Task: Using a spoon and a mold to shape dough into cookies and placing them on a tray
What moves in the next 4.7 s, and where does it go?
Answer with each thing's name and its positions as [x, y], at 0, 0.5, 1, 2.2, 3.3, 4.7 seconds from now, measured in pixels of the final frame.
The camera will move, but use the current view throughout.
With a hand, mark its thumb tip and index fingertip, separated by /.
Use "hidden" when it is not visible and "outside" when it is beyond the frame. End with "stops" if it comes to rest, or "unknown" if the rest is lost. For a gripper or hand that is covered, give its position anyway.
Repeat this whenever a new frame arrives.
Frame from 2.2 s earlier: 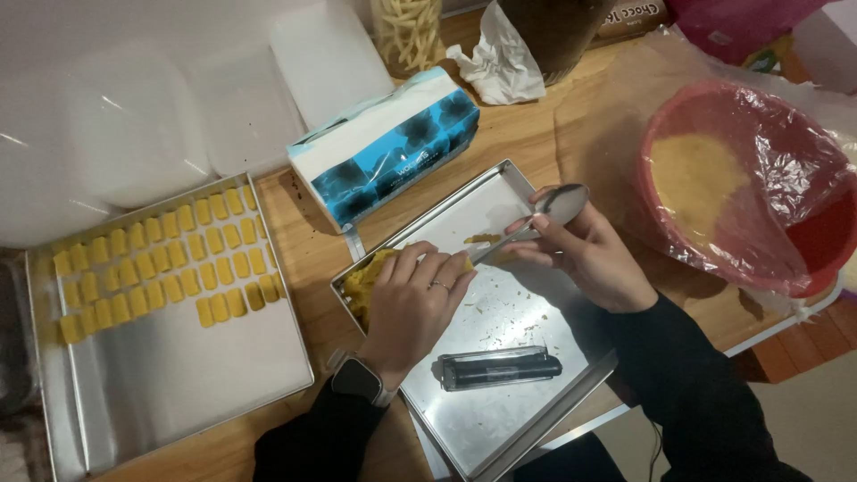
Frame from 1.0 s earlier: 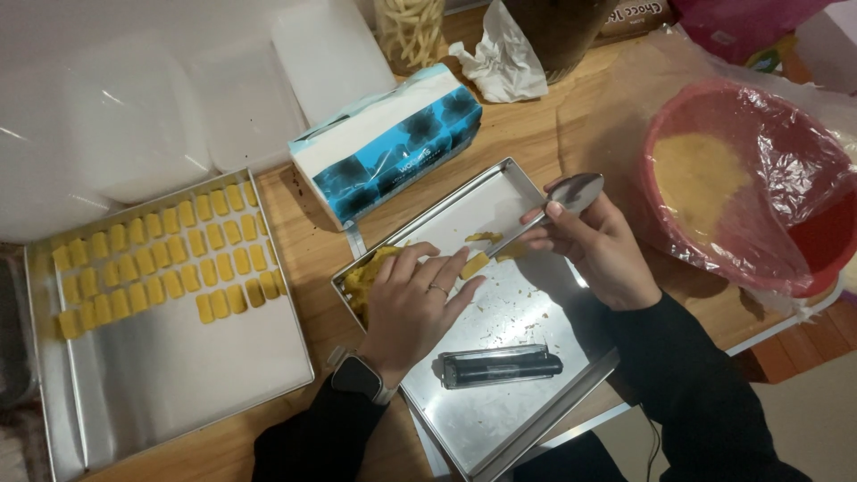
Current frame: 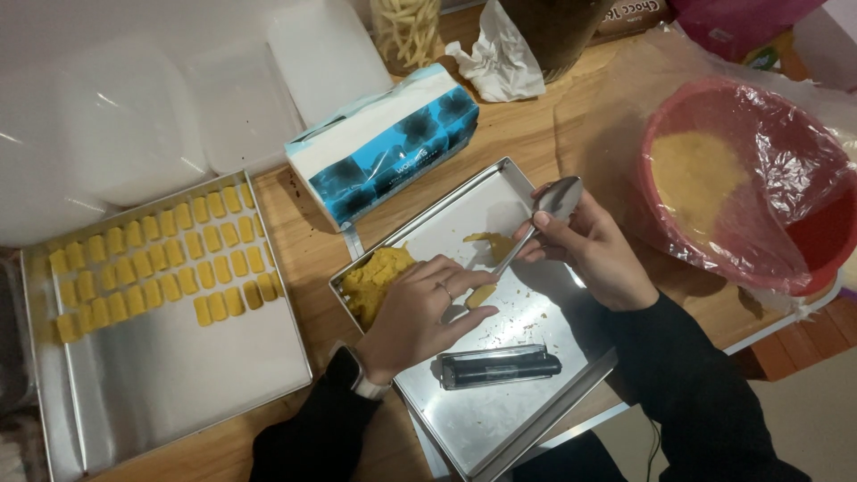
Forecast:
metal spoon: [534, 229] [535, 227] [537, 227] [537, 228] [515, 264] [538, 221]
small rectangular dough cookie: [481, 295] [483, 297] [487, 295] [485, 292] [503, 346] [478, 279]
left hand: [491, 307]/[497, 278] [495, 315]/[498, 280] [495, 308]/[505, 281] [494, 312]/[495, 253] [509, 372]/[522, 333] [488, 321]/[482, 261]
right hand: [541, 218]/[529, 197] [542, 216]/[533, 193] [545, 214]/[535, 193] [547, 213]/[537, 192] [515, 249]/[501, 208] [550, 212]/[552, 182]

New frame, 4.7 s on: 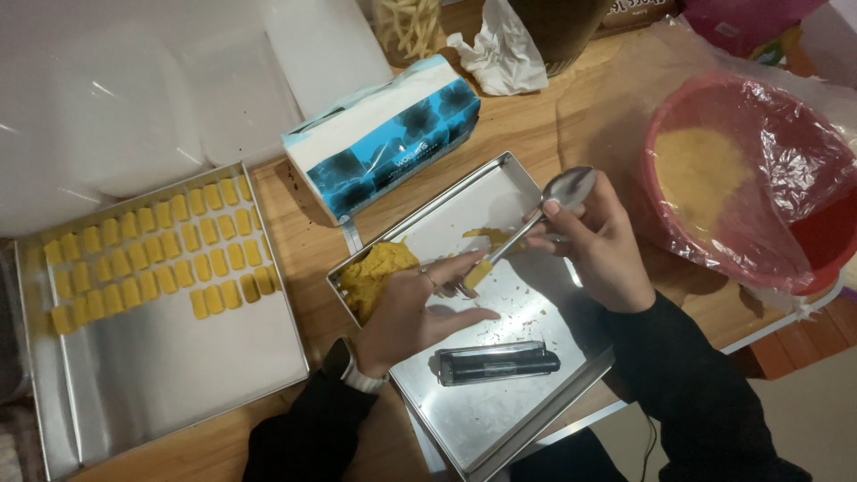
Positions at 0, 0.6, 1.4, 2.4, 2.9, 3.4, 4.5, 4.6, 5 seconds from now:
small rectangular dough cookie: [477, 274] [458, 267] [443, 273] [451, 271] [451, 273] [465, 257] [459, 272] [457, 271] [464, 262]
left hand: [487, 318]/[482, 256] [467, 277]/[471, 247] [457, 273]/[462, 241] [466, 278]/[468, 247] [471, 285]/[467, 245] [460, 277]/[464, 246] [471, 285]/[469, 255] [471, 284]/[468, 256] [469, 284]/[463, 244]
right hand: [551, 207]/[554, 177] [543, 215]/[547, 197] [541, 217]/[538, 196] [542, 216]/[538, 196] [543, 214]/[539, 195] [558, 203]/[554, 185] [548, 213]/[548, 207] [548, 214]/[548, 204] [557, 210]/[557, 195]

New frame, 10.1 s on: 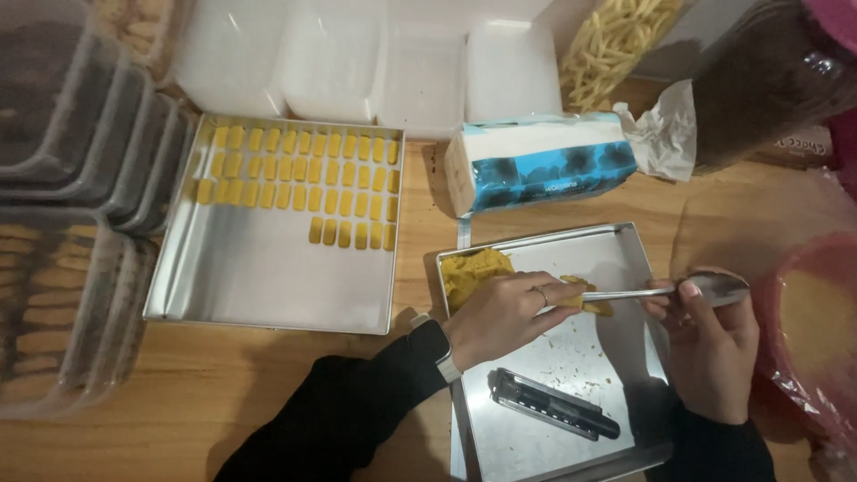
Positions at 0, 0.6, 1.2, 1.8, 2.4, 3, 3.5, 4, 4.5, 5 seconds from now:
metal spoon: [664, 291] [662, 291] [655, 293] [650, 295] [653, 296] [654, 295] [656, 296] [701, 285] [651, 291] [605, 346]
small rectangular dough cookie: [568, 301] hidden hidden [300, 231] stops
left hand: [574, 314]/[586, 287] [383, 163]/[391, 142] [292, 216]/[296, 215] [303, 219]/[298, 220] [300, 221]/[292, 220] [304, 246]/[299, 215] [300, 239]/[301, 214] [300, 235]/[296, 215] [276, 209]/[277, 199] [310, 213]/[310, 203]
right hand: [685, 286]/[695, 277] [691, 286]/[693, 276] [681, 289]/[687, 277] [677, 287]/[677, 274] [678, 290]/[679, 272] [681, 288]/[682, 275] [683, 289]/[690, 276] [736, 283]/[747, 270] [687, 290]/[699, 255] [662, 339]/[653, 324]

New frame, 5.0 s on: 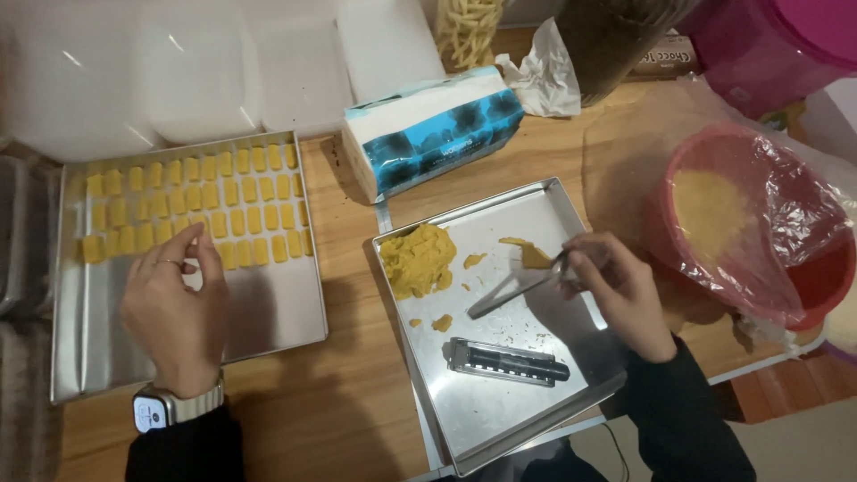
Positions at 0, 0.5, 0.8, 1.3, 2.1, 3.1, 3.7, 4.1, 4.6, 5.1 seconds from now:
metal spoon: [529, 285] [524, 327] [519, 325] [473, 291] [404, 270] [406, 267] [385, 286] [383, 282] [395, 278] [409, 272]
black and clear cookie mold: [506, 363] [506, 363] [506, 363] [506, 363] [514, 333] [535, 298] [531, 295] [535, 297] [538, 301] [543, 300]
left hand: [201, 239]/[201, 229] [235, 242]/[231, 221] [281, 254]/[282, 235] [439, 335]/[448, 307] [382, 311]/[400, 304] [387, 302]/[402, 295] [367, 313]/[381, 311] [371, 309]/[383, 311] [378, 308]/[393, 304] [390, 300]/[404, 299]
right hand: [574, 263]/[565, 252] [580, 321]/[581, 311] [584, 325]/[575, 310] [547, 256]/[525, 247] [547, 335]/[531, 313] [558, 320]/[560, 296] [559, 314]/[555, 287] [567, 313]/[562, 291] stops

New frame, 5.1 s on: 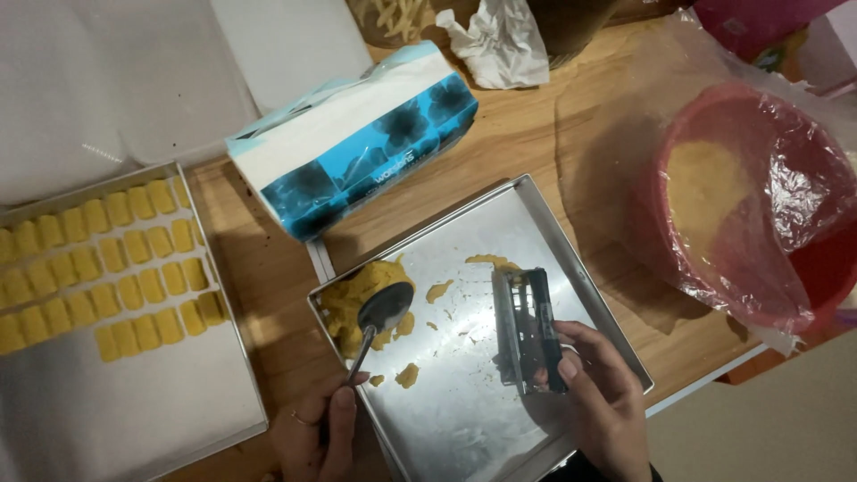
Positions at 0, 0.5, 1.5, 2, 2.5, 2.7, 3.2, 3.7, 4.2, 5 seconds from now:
right hand: [563, 364]/[556, 328] [562, 364]/[558, 327] [560, 340]/[563, 303] [541, 336]/[550, 292] [535, 333]/[536, 299] [537, 329]/[538, 299] [537, 325]/[533, 305] [534, 326]/[528, 308] [536, 328]/[532, 298] [535, 325]/[537, 299]

